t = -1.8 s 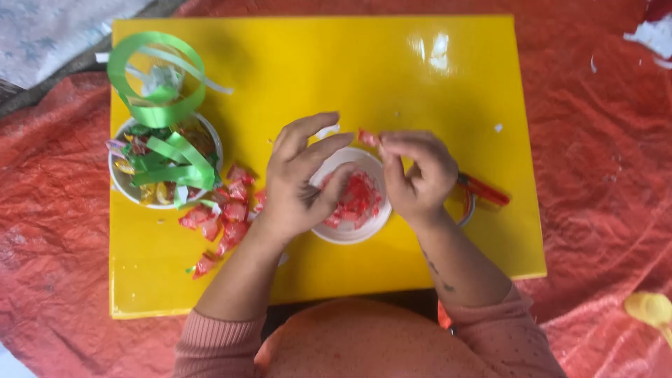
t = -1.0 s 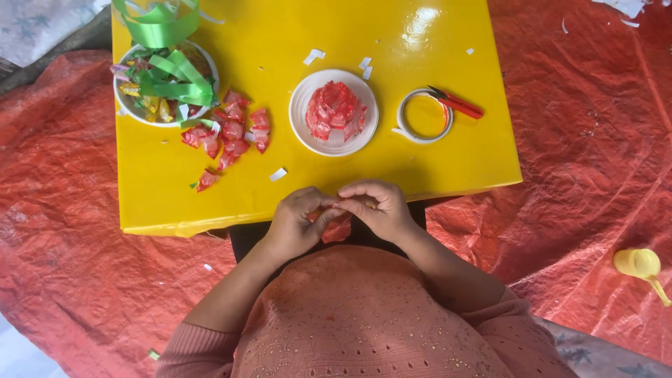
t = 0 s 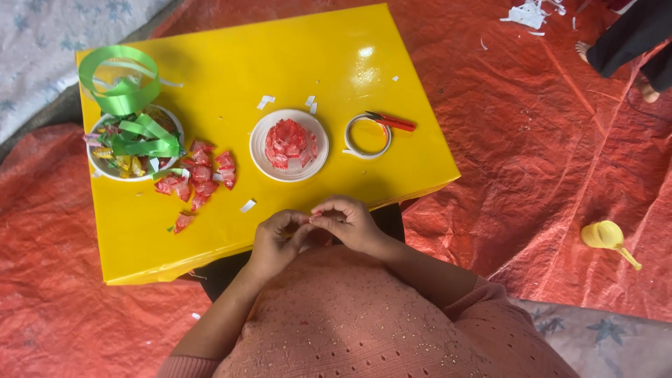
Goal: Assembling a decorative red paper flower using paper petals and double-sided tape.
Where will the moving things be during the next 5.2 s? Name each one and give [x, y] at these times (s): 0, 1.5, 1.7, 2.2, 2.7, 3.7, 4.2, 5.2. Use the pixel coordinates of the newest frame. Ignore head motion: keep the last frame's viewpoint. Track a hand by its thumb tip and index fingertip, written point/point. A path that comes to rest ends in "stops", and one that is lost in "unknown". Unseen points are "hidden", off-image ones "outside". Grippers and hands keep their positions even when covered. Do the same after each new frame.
small red wrapped candy petal: [313, 216] [302, 167] [306, 166] [301, 152] [295, 141] [302, 179] hidden hidden
white double-sided tape roll: [368, 135] [363, 144] [363, 149] [342, 134] [327, 126] [352, 125] [371, 143] [362, 140]
left hand: [315, 228]/[313, 224] [294, 163]/[300, 160] [294, 170]/[299, 161] [305, 164]/[297, 150] [299, 152]/[291, 132] [279, 161]/[282, 152] [322, 216]/[324, 205] [318, 211]/[323, 205]
right hand: [315, 220]/[314, 211] [384, 138]/[383, 121] [379, 144]/[375, 122] [350, 154]/[344, 135] [329, 157]/[317, 139] [352, 152]/[358, 135] [398, 147]/[399, 125] [365, 163]/[372, 135]

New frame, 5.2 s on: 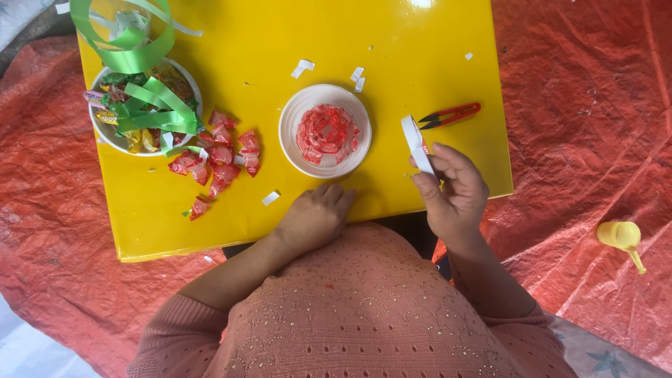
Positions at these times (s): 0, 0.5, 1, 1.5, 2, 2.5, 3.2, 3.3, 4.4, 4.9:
small red wrapped candy petal: hidden [334, 184] [337, 181] [339, 178] [346, 177] [346, 174] [339, 170] [342, 171] [354, 176] [350, 174]
white double-sided tape roll: [419, 149] [393, 159] [384, 167] [397, 177] [391, 178] [391, 181] [393, 182] [391, 182] [384, 184] [382, 185]
left hand: [343, 202]/[348, 195] [355, 191]/[356, 172] [366, 206]/[368, 204] [341, 193]/[344, 147] [341, 188]/[342, 172] [330, 181]/[337, 170] [345, 183]/[341, 156] [343, 182]/[342, 157] [357, 198]/[355, 169] [343, 180]/[348, 167]
right hand: [414, 173]/[432, 142] [373, 192]/[374, 169] [380, 193]/[370, 178] [397, 173]/[395, 168] [387, 174]/[388, 169] [385, 178]/[388, 170] [374, 182]/[377, 174] [371, 183]/[375, 175] [361, 180]/[367, 175] [360, 183]/[360, 173]

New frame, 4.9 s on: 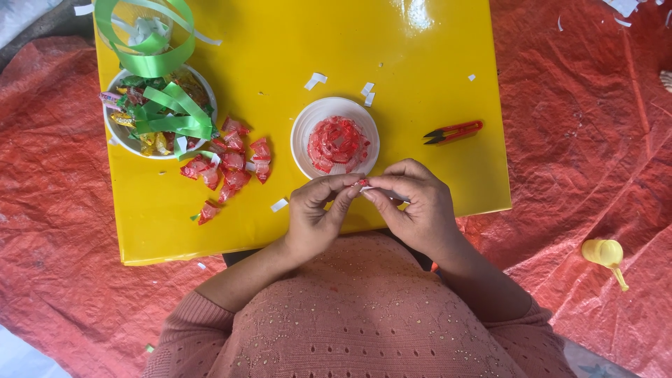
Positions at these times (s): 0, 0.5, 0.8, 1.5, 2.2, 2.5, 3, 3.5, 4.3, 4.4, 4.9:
small red wrapped candy petal: [361, 183] [362, 185] [364, 183] [390, 177] [389, 177] [374, 176] [384, 183] [380, 185] [385, 189] stops
white double-sided tape roll: [392, 194] [394, 194] [398, 194] [416, 191] [406, 201] [397, 199] [401, 180] [404, 184] [404, 178] [405, 178] [408, 183]
red thread snips with black blades: [454, 132] [454, 132] [454, 132] [454, 132] [443, 141] [454, 174] [427, 207] [431, 193] [422, 192] stops
left hand: [354, 188]/[360, 176] [369, 193]/[366, 178] [369, 192]/[369, 187] [389, 183]/[389, 186] [387, 179]/[387, 181] [375, 177]/[376, 179] [382, 184]/[385, 177] [379, 188]/[384, 180] [388, 193]/[393, 183] stops
right hand: [370, 191]/[370, 182] [376, 190]/[374, 183] [380, 190]/[380, 180] [410, 204]/[414, 176] [430, 147]/[433, 130] [471, 152]/[454, 140] [407, 220]/[412, 192] [421, 205]/[421, 184] [415, 201]/[416, 191] [416, 201]/[418, 192] [418, 199]/[421, 197]

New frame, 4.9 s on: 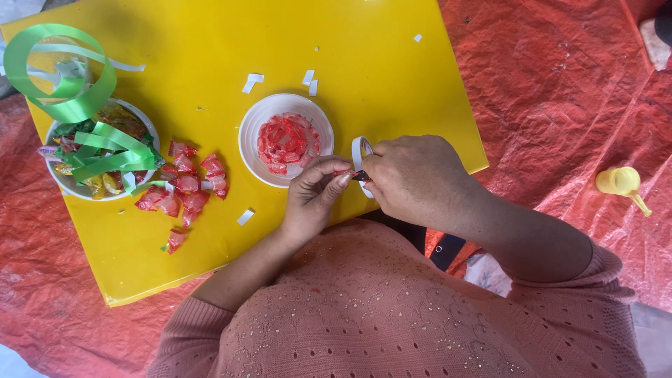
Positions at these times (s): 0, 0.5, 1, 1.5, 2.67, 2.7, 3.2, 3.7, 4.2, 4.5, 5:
small red wrapped candy petal: [345, 173] [343, 171] [317, 151] [280, 108] [281, 79] [280, 79] [283, 87] [278, 60] [273, 54] [271, 57] [275, 67]
white double-sided tape roll: [364, 166] [363, 166] [360, 188] [370, 185] [417, 73] [414, 75] [419, 81] [415, 57] stops
red thread snips with black blades: [364, 176] [363, 177] [393, 147] [419, 121] stops
left hand: [347, 177]/[350, 168] [349, 175]/[350, 165] [315, 161]/[318, 147] [275, 121]/[268, 105] [279, 89]/[275, 82] [279, 90]/[275, 82] [283, 97]/[277, 87] [271, 80]/[273, 64] [271, 81]/[263, 65] stops
right hand: [378, 180]/[382, 177] [374, 181]/[376, 172] [384, 156]/[388, 131] [383, 165]/[382, 139] [408, 96]/[411, 95] [407, 96]/[409, 96] [380, 87]/[378, 80] [289, 63]/[285, 49] [285, 63]/[287, 36] [281, 68]/[279, 43] [287, 80]/[287, 65]

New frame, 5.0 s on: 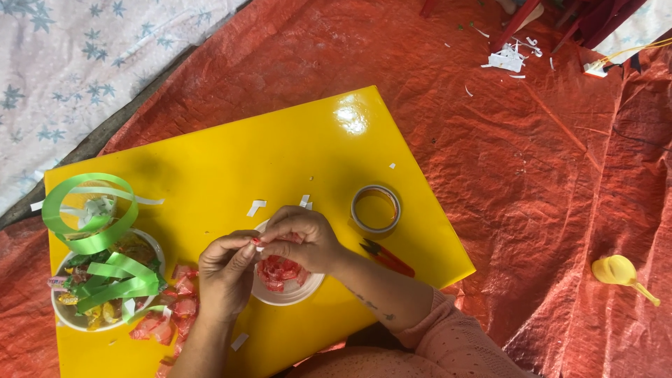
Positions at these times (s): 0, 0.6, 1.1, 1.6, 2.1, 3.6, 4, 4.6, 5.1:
small red wrapped candy petal: [256, 242] [257, 236] [261, 234] [261, 230] [258, 237] [248, 234] [244, 233] [231, 238] [233, 240]
left hand: [252, 252]/[246, 244] [251, 248]/[247, 236] [264, 247]/[254, 233] [258, 243]/[252, 231] [250, 247]/[251, 237] [246, 243]/[241, 228] [245, 242]/[238, 229] [234, 249]/[226, 236] [238, 254]/[227, 243]
right hand: [266, 252]/[266, 243] [265, 250]/[264, 237] [271, 238]/[266, 232] [270, 240]/[268, 231] [264, 243]/[261, 230] [268, 234]/[259, 232] [263, 237]/[256, 235] [246, 249]/[235, 233] [250, 255]/[240, 235]

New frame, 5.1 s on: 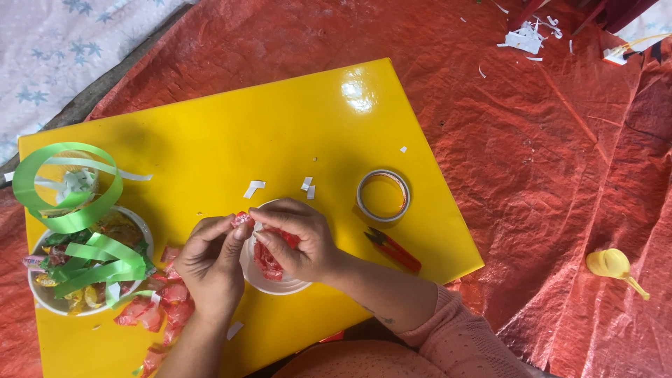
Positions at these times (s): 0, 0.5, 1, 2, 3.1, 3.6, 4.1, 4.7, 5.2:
small red wrapped candy petal: [242, 219] [249, 224] [258, 228] [252, 225] [258, 232] [256, 227] [264, 219] [272, 222] [274, 226]
left hand: [245, 234]/[234, 222] [249, 237]/[239, 223] [254, 239]/[250, 231] [248, 237]/[241, 230] [257, 239]/[251, 229] [255, 234]/[250, 225] [254, 229]/[249, 218] [260, 232]/[255, 221] [261, 235]/[258, 225]
right hand: [260, 237]/[250, 215] [262, 235]/[258, 214] [261, 239]/[262, 226] [258, 244]/[256, 226] [265, 243]/[264, 232] [267, 236]/[261, 226] [283, 221]/[272, 219] [297, 228]/[286, 224] [294, 228]/[284, 227]

